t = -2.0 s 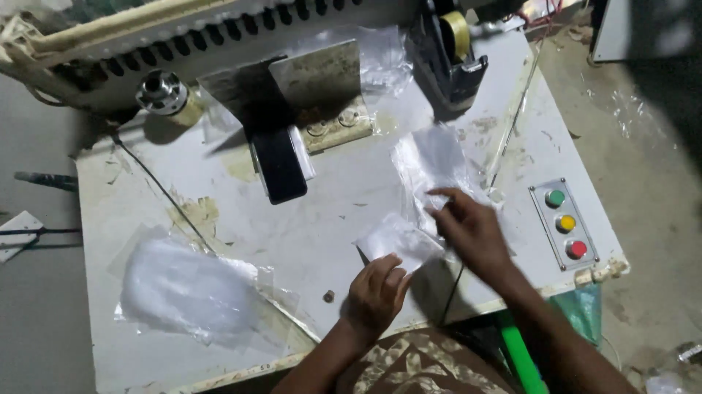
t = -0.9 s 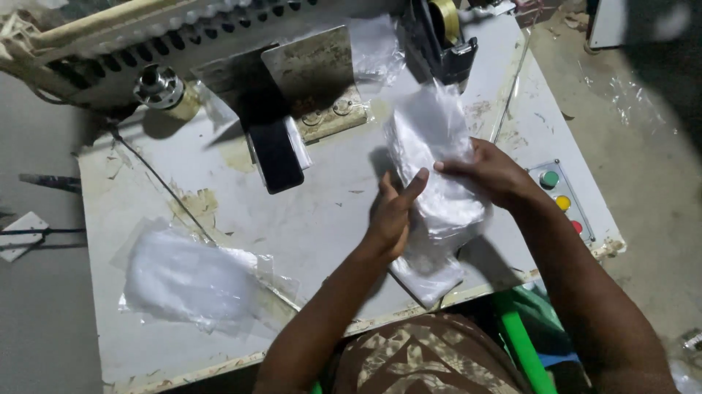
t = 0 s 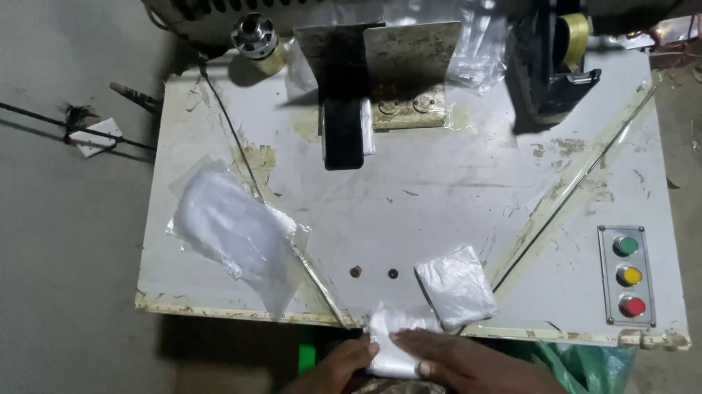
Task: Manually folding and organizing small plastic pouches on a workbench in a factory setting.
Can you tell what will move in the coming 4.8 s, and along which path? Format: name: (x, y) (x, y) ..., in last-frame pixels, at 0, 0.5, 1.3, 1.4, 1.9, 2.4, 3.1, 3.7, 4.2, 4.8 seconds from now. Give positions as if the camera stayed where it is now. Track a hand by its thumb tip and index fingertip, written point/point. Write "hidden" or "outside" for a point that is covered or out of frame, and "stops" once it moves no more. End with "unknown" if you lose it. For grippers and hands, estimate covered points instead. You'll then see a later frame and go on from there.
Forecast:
bundle of clear plastic pouches: (401, 341) (410, 266) (428, 264) (464, 214) (389, 314) (429, 258) (421, 255) (404, 243) (406, 269) (414, 302)
left hand: (374, 342)/(391, 352) (385, 271)/(373, 241) (228, 316)/(225, 315) (224, 309)/(226, 313) (381, 286)/(393, 276) (382, 271)/(385, 247) (417, 271)/(409, 226) (406, 269)/(405, 227) (406, 275)/(381, 231) (412, 290)/(412, 270)
right hand: (416, 364)/(392, 337) (449, 293)/(429, 279) (419, 291)/(400, 261) (479, 249)/(463, 229) (388, 313)/(377, 301) (435, 251)/(423, 237) (434, 255)/(430, 259) (397, 286)/(400, 242) (420, 275)/(420, 248) (432, 293)/(435, 280)

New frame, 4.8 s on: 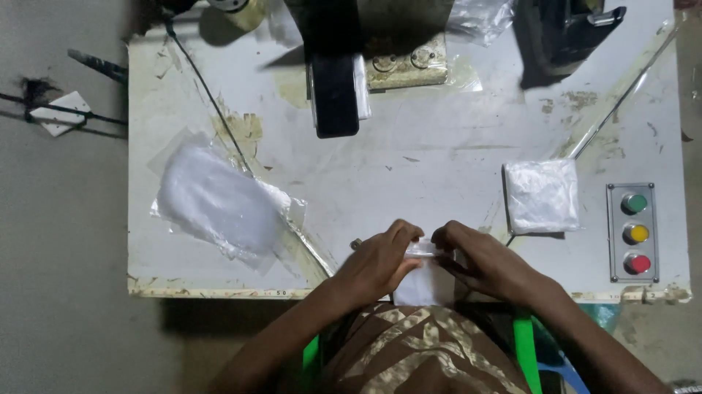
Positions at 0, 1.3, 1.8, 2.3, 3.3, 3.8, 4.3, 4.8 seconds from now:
folded plastic pouch packet: (541, 196) (541, 196) (541, 196) (524, 202) (524, 194) (539, 227) outside hidden
bundle of clear plastic pouches: (422, 274) (442, 197) (504, 237) (540, 194) (533, 184) (549, 217) outside hidden
left hand: (420, 261)/(419, 241) (429, 228)/(452, 213) (487, 244)/(505, 230) (353, 79)/(314, 75) (354, 72)/(306, 76) (388, 79)/(342, 46) (517, 187)/(522, 155) (605, 235)/(613, 203)
right hand: (440, 263)/(443, 250) (570, 86)/(558, 89) (493, 243)/(527, 226) (530, 210)/(557, 200) (523, 198)/(557, 196) (554, 228)/(581, 212) outside (529, 281)/(532, 281)

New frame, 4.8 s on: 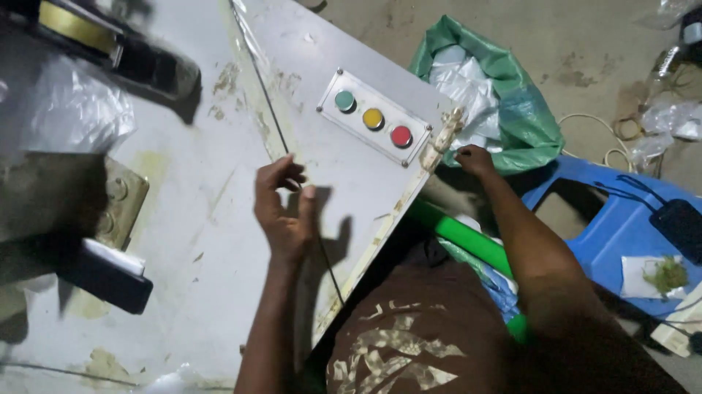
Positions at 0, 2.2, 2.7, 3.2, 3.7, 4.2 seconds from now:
left hand: (310, 185)/(288, 155) (255, 203)/(239, 180) (64, 309)/(81, 282) (87, 289)/(108, 261) (120, 260)/(131, 240) (17, 213)/(109, 176)
right hand: (453, 155)/(457, 150) (406, 69)/(406, 10) outside/(85, 101) outside/(83, 109) outside/(41, 103) (163, 82)/(165, 70)

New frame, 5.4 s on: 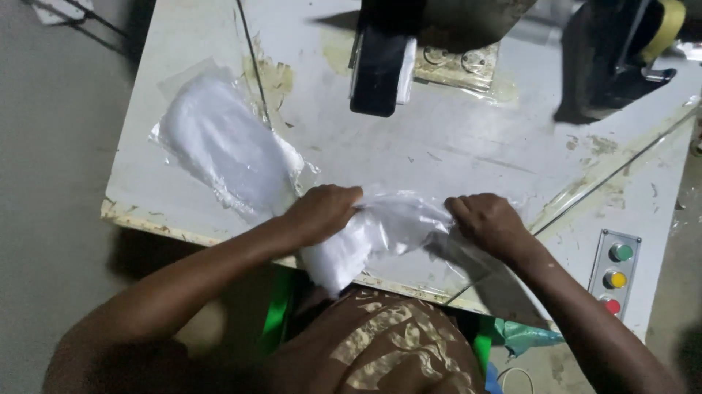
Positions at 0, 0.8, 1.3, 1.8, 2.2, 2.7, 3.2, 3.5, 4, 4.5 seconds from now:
bundle of clear plastic pouches: (367, 230) (448, 178) (458, 190) (422, 308) (408, 296) (406, 257) (422, 224) (448, 188) (316, 191) (410, 266)
bundle of clear plastic pouches: (494, 235) (532, 178) stops
left hand: (356, 212)/(361, 208) (411, 152)/(404, 182) (407, 175)/(418, 170) (365, 297)/(400, 291) (376, 297)/(371, 323) (397, 235)/(387, 227) (356, 197)/(359, 162) (270, 184)/(268, 185) (257, 180)/(269, 169) (396, 242)/(405, 235)
right hand: (448, 217)/(455, 216) (547, 178)/(512, 150) (471, 197)/(480, 192) (460, 342)/(447, 319) (435, 317)/(410, 280) (420, 260)/(413, 259) (421, 238)/(412, 220) (436, 191)/(449, 173) (312, 208)/(322, 202) (413, 267)/(404, 237)

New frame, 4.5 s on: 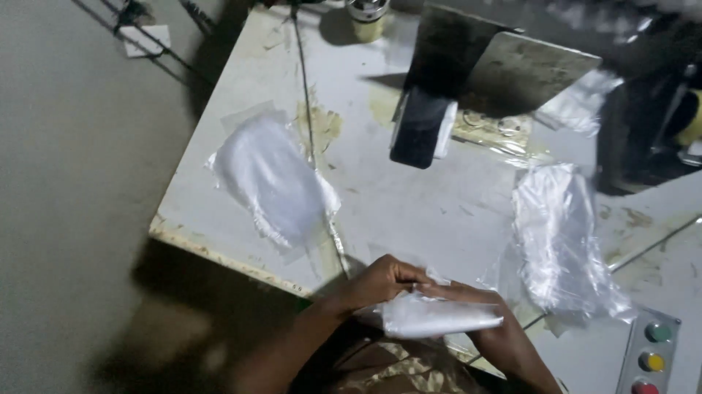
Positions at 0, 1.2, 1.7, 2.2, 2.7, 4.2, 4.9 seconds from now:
bundle of clear plastic pouches: (437, 315) (436, 258) (425, 253) (427, 274) (419, 314) (464, 251) (471, 308)
left hand: (423, 288)/(433, 283) (444, 273)/(444, 230) (426, 281)/(439, 235) (434, 277)/(432, 233) (434, 288)/(432, 288) (475, 281)/(501, 274) (525, 250)/(501, 220)
right hand: (440, 317)/(433, 285) (455, 257)/(442, 255) (415, 287)/(430, 246) (450, 283)/(459, 253) (445, 295)/(445, 296) (621, 214)/(617, 204) (572, 241)/(619, 238)

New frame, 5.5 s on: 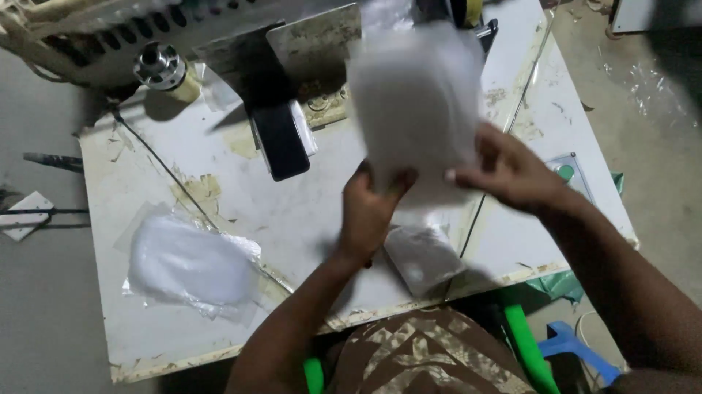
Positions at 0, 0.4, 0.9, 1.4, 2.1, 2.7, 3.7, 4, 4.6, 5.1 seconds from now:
bundle of clear plastic pouches: (417, 118) (405, 332) (391, 334) (410, 224) (392, 189) (319, 234) (344, 233) (343, 248) (372, 239) (375, 243)
left hand: (413, 185)/(405, 174) (371, 348)/(385, 333) (362, 359)/(360, 321) (332, 253)/(319, 223) (219, 281)/(223, 285) (214, 278)/(213, 282) (351, 243)/(355, 229) (400, 272)/(405, 258) (367, 248)/(337, 213) (359, 250)/(346, 217)
right hand: (444, 174)/(426, 149) (438, 334)/(408, 333) (404, 307)/(383, 323) (390, 243)/(388, 234) (393, 211)/(387, 205) (315, 262)/(312, 244) (357, 240)/(358, 244) (393, 233)/(381, 243) (405, 208)/(401, 182) (382, 247)/(376, 206)

